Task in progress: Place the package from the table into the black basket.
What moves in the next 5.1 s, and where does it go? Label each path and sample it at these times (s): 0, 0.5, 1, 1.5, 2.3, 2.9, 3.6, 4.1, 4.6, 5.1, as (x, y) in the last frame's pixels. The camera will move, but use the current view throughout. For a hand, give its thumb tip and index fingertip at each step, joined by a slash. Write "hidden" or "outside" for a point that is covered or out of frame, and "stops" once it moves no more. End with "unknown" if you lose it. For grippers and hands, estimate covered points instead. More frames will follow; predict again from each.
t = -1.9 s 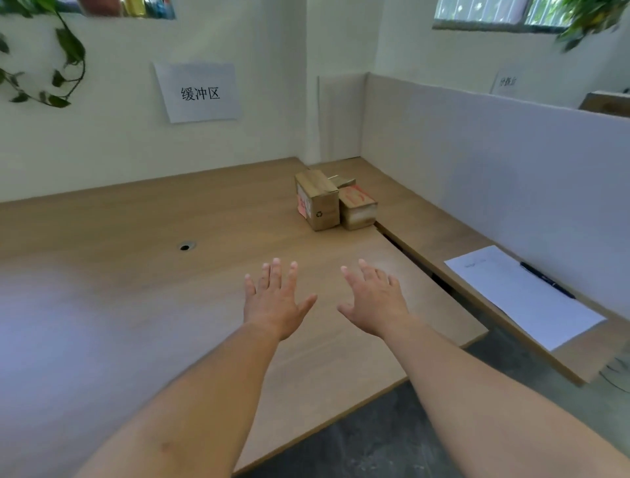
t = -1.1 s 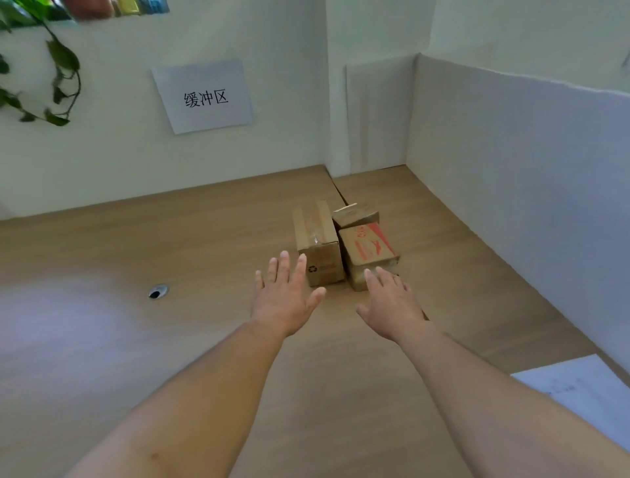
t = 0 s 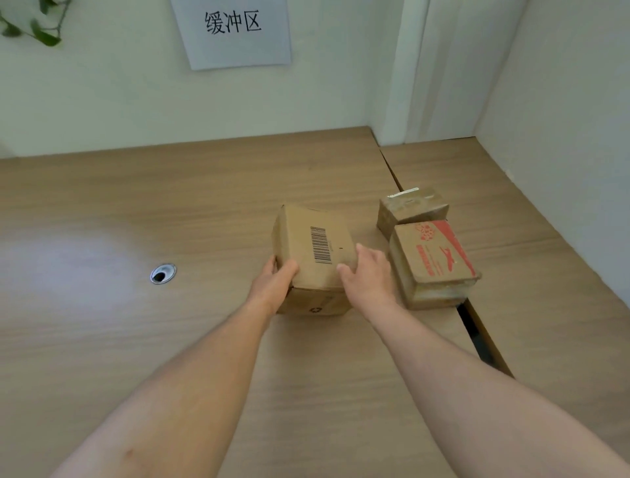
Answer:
large cardboard box with pink note: (314, 260) (295, 300) (183, 406) outside hidden hidden hidden hidden hidden hidden
left hand: (300, 266)/(287, 255) (266, 296)/(252, 290) (56, 408)/(93, 415) outside unknown
right hand: (341, 263)/(356, 246) (311, 313)/(326, 289) (182, 350)/(210, 361) outside unknown

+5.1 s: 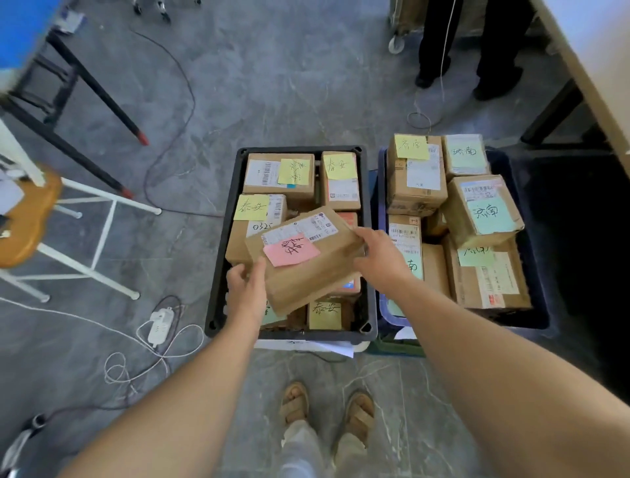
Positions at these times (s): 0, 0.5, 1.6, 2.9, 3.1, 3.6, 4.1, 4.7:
large cardboard box with pink note: (305, 259) (267, 305) (249, 296) (244, 292) (247, 295) (249, 302) (277, 293) (250, 303)
left hand: (265, 252)/(252, 263) (229, 298)/(198, 271) (218, 288)/(207, 259) (208, 279)/(198, 248) (212, 282)/(203, 252) (214, 284)/(204, 257) (246, 263)/(236, 247) (220, 291)/(213, 272)
right hand: (358, 258)/(353, 225) (314, 289)/(325, 263) (292, 278)/(306, 264) (283, 282)/(293, 283) (287, 289)/(301, 283) (295, 285)/(309, 282) (319, 263)/(331, 264) (289, 296)/(304, 298)

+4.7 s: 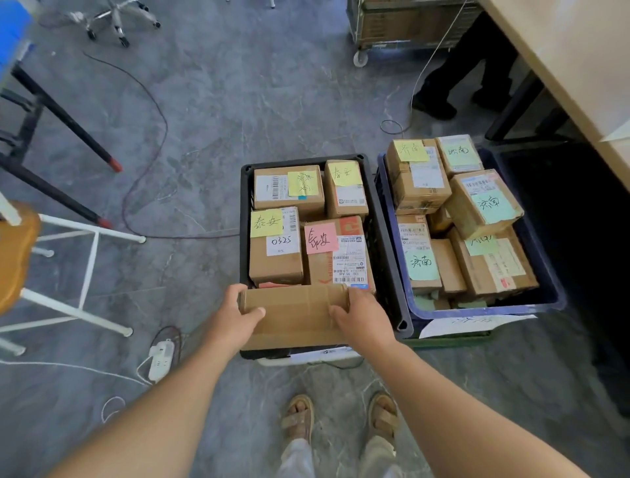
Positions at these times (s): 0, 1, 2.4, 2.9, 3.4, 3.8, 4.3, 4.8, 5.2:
large cardboard box with pink note: (294, 316) (298, 323) (336, 257) (357, 243) (354, 237) stops
left hand: (261, 308)/(249, 291) (263, 309)/(251, 294) (321, 299)/(304, 266) (350, 272)/(331, 245) (371, 271)/(348, 224) (463, 334)/(454, 269) outside unknown
right hand: (334, 304)/(345, 303) (334, 306)/(351, 288) (369, 269)/(378, 243) (394, 246)/(391, 230) (405, 272)/(424, 240) (502, 346)/(545, 304) outside unknown

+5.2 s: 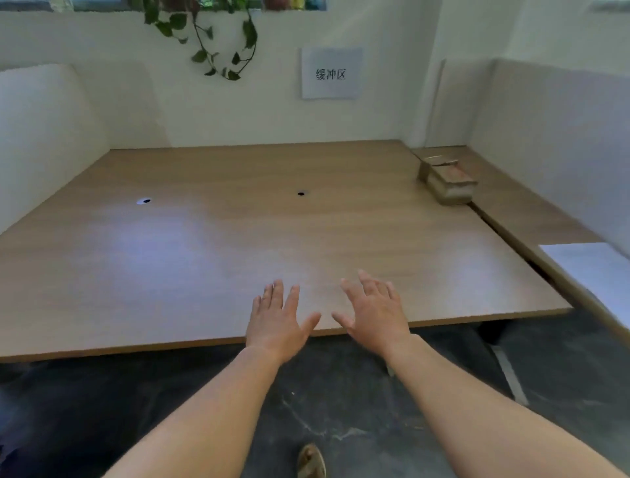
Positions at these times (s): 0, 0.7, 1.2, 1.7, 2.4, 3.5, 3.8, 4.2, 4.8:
cardboard box with red print and yellow note: (452, 184) (452, 184) (452, 184) (455, 179) (437, 192) (273, 276) (190, 351) (87, 419) outside
left hand: (317, 307)/(294, 276) (373, 208)/(360, 194) (427, 195)/(410, 185) (454, 172)/(435, 167) (439, 193)/(430, 187) (232, 255)/(230, 285) (150, 366)/(148, 380) (70, 457)/outside outside
right hand: (333, 307)/(342, 273) (388, 216)/(401, 200) (443, 205)/(450, 193) (469, 174)/(478, 169) (447, 186)/(446, 182) (268, 234)/(273, 255) (185, 315)/(205, 329) (115, 395)/(56, 364) outside

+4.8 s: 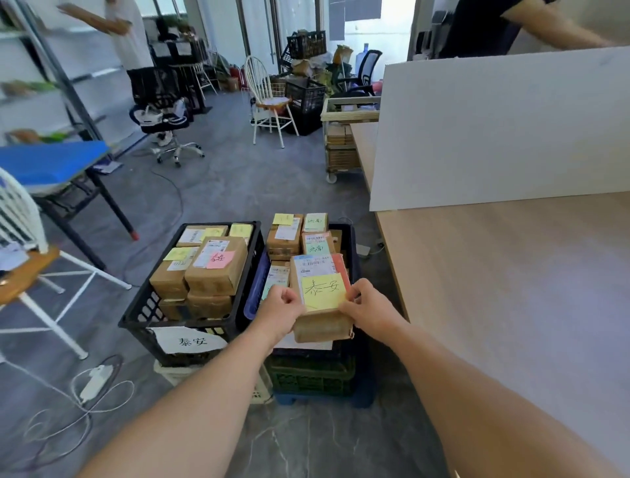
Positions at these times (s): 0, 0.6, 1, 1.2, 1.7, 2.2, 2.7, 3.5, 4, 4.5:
cardboard box with red print and yellow note: (321, 297) (245, 252) (155, 246) (135, 250) (126, 262) (129, 271) (134, 287) (120, 286) hidden hidden
left hand: (303, 305)/(296, 300) (242, 278)/(230, 251) (157, 259)/(159, 253) (134, 259)/(135, 259) (125, 259)/(129, 265) (140, 277)/(145, 274) (133, 304)/(140, 299) (179, 285)/(193, 264) (279, 323)/(300, 284) outside
right hand: (339, 301)/(345, 294) (271, 280)/(287, 240) (188, 274)/(195, 255) (168, 278)/(172, 266) (152, 283)/(162, 269) (157, 272)/(165, 283) (157, 305)/(160, 311) (188, 293)/(212, 288) (285, 337)/(333, 321) outside

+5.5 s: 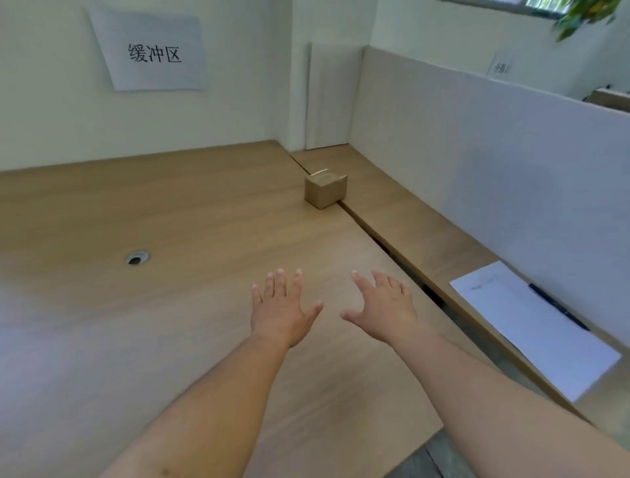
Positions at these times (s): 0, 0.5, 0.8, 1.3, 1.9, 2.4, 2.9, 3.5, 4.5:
small taped cardboard box: (326, 188) (326, 188) (326, 188) (326, 186) (306, 226) (247, 312) outside hidden hidden
left hand: (319, 297)/(296, 265) (337, 239)/(312, 221) (333, 200)/(310, 187) (320, 182)/(303, 185) (298, 219)/(287, 223) (230, 314)/(214, 313) outside unknown
right hand: (340, 307)/(355, 265) (359, 244)/(365, 220) (354, 203)/(364, 188) (337, 175)/(340, 177) (316, 210)/(320, 212) (256, 289)/(258, 272) outside unknown

